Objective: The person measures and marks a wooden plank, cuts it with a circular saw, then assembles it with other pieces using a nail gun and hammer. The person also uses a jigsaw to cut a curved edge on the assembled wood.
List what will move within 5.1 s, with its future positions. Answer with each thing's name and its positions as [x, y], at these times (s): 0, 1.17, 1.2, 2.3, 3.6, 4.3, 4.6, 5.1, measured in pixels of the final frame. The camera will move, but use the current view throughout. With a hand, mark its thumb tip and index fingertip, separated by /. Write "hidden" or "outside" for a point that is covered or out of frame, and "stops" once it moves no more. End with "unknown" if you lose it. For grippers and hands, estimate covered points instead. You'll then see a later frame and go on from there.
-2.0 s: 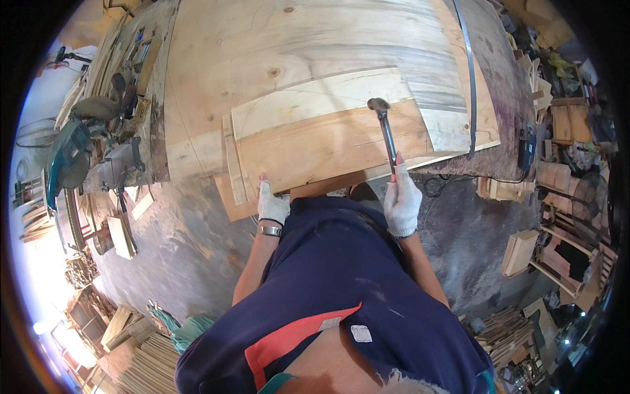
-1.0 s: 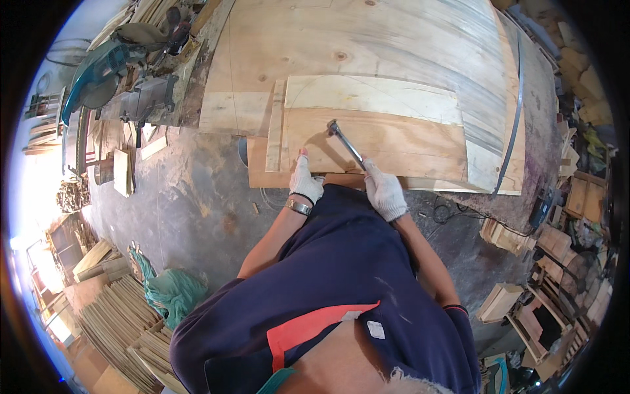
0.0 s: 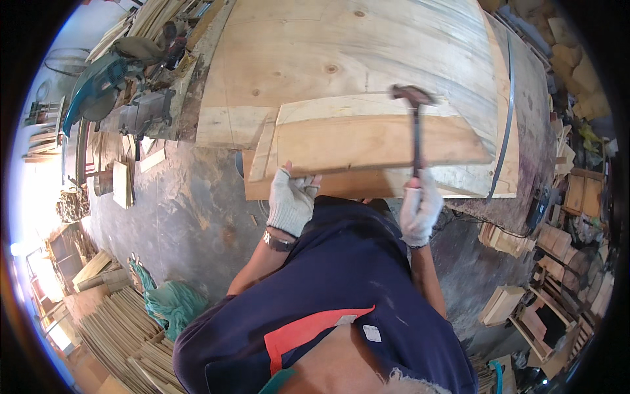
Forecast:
metal claw hammer: [416, 133] [352, 102] [348, 98] [328, 41] [342, 57] [385, 49] [386, 46] [311, 74]
two-tone plywood panel: [372, 135] [352, 58] stops
left hand: [283, 160]/[295, 158] [298, 88]/[279, 78] [298, 88]/[279, 78] [299, 92]/[281, 81] [296, 91]/[279, 82] [295, 91]/[279, 82] [295, 93]/[280, 82] [294, 106]/[283, 97]
right hand: [415, 179]/[420, 156] [368, 132]/[367, 114] [363, 125]/[362, 107] [339, 71]/[340, 54] [354, 77]/[355, 64] [389, 70]/[393, 58] [388, 73]/[392, 61] [317, 101]/[326, 81]

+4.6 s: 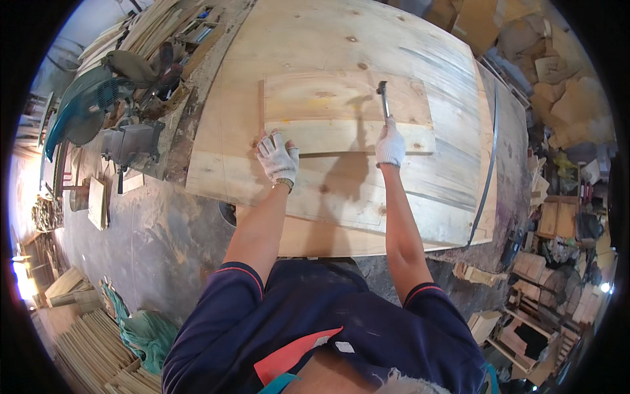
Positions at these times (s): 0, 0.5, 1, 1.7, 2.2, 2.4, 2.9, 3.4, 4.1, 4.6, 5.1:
metal claw hammer: [385, 103] [313, 133] [181, 161] [172, 153] [173, 123] [185, 148] stops
two-tone plywood panel: [348, 112] [348, 112] [348, 112] [348, 112] [348, 112] [348, 112] [350, 114] [376, 161] [404, 206] [375, 199] [372, 190]
left hand: [290, 144]/[275, 131] [290, 160]/[279, 149] [194, 168]/[194, 172] [185, 153]/[187, 160] [180, 130]/[178, 134] [233, 128]/[235, 130] [286, 136]/[282, 145] [344, 249]/[346, 249] [385, 244]/[388, 245] [349, 241]/[352, 241] [343, 242]/[344, 243]
right hand: [383, 130]/[388, 119] [315, 160]/[326, 140] [309, 220]/[303, 211] [309, 213]/[304, 209] [305, 215]/[302, 210] [308, 221]/[305, 217] [335, 236]/[333, 233] [372, 215]/[360, 215] [391, 288]/[396, 284] [411, 275]/[419, 274] [420, 249]/[421, 252]

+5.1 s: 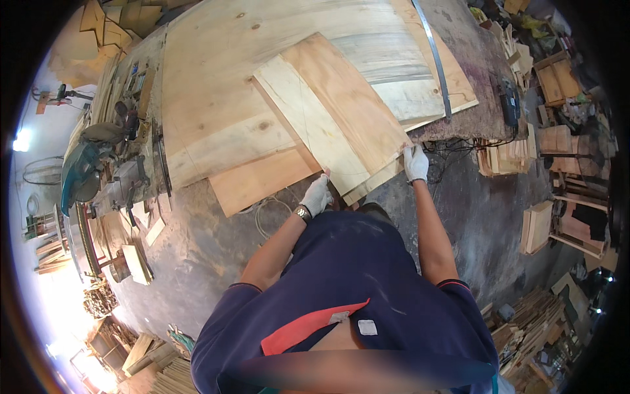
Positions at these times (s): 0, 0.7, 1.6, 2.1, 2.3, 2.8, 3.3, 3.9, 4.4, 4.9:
two-tone plywood panel: [332, 116] [328, 122] [336, 104] [349, 113] [352, 113] [368, 113] [360, 115] [359, 121] [351, 123] [347, 130]
black and blue electric jigsaw: [509, 101] [509, 101] [509, 101] [509, 101] [509, 101] [509, 101] [500, 113] [498, 108] [479, 160] [427, 201]
left hand: [325, 172]/[331, 176] [294, 175]/[304, 188] [252, 106]/[241, 106] [376, 92]/[368, 73] [396, 87]/[386, 71] [395, 90]/[385, 78] [402, 91]/[389, 79] [406, 93]/[393, 80] [412, 95]/[397, 75] [408, 107]/[398, 81]
right hand: [404, 144]/[411, 149] [373, 187]/[379, 193] [343, 152]/[334, 160] [410, 204]/[405, 207] [433, 204]/[427, 205] [515, 122]/[515, 129] [513, 97]/[512, 98] [511, 121]/[508, 121] [472, 188]/[474, 183] [406, 225]/[410, 222]

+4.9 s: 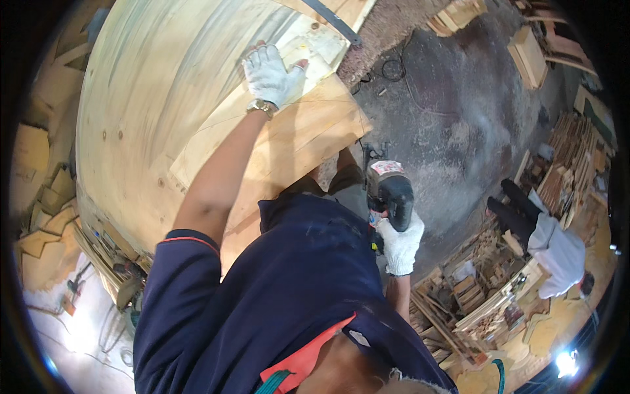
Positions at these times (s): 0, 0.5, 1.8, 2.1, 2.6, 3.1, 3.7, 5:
black and blue electric jigsaw: [388, 193] [377, 166] [376, 162] [377, 162] [376, 160] [377, 159] [377, 156] [376, 148]
right hand: [382, 217]/[387, 206] [376, 200]/[379, 191] [376, 197]/[379, 189] [378, 197]/[381, 189] [376, 196]/[382, 188] [378, 195]/[381, 186] [378, 193]/[382, 187] [376, 187]/[382, 176]

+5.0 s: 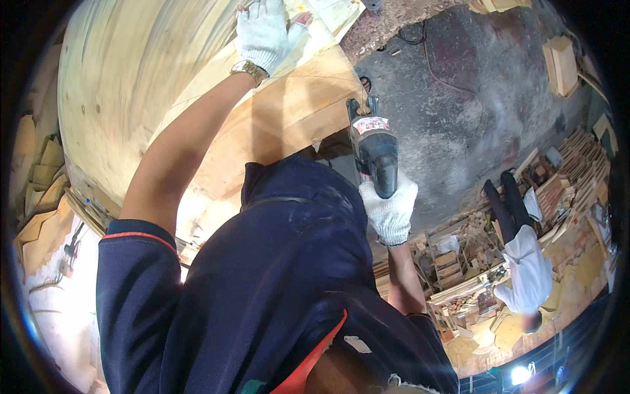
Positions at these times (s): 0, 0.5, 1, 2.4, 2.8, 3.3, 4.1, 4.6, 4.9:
black and blue electric jigsaw: [374, 145] [374, 142] [373, 141] [375, 136] [375, 131] [377, 128] [377, 124] [382, 116] [415, 175]
left hand: [304, 21]/outside [303, 25]/outside [302, 23]/outside [299, 23]/[277, 1] [300, 26]/outside [301, 26]/outside [302, 21]/outside [303, 16]/outside [338, 40]/[322, 4]
right hand: [368, 182]/[377, 170] [367, 179]/[376, 165] [368, 179]/[376, 164] [370, 175]/[377, 158] [368, 171]/[377, 157] [371, 166]/[379, 151] [373, 160]/[378, 152] [380, 143]/[385, 131] [412, 187]/[414, 179]

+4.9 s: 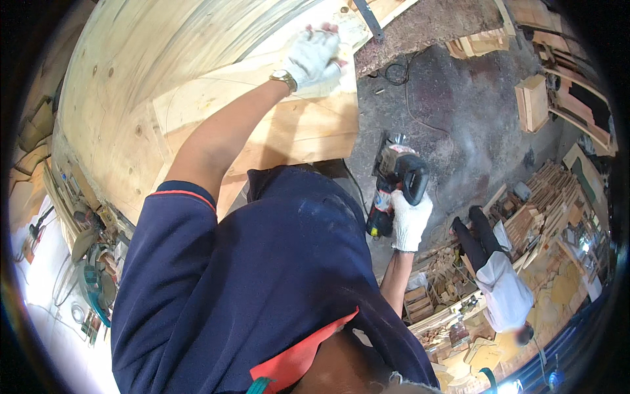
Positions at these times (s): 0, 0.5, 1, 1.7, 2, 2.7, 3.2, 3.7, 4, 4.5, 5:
black and blue electric jigsaw: [399, 180] [377, 206] [365, 188] [363, 185] [362, 184] [361, 182] [361, 181] [360, 179] stops
left hand: [341, 63]/[335, 31] [346, 70]/[340, 40] [260, 44]/[227, 36] unknown
right hand: [396, 190]/[398, 185] [378, 226]/[380, 218] [366, 212]/[371, 203] [368, 211]/[371, 201] [368, 212]/[371, 203] [367, 207]/[369, 197] stops

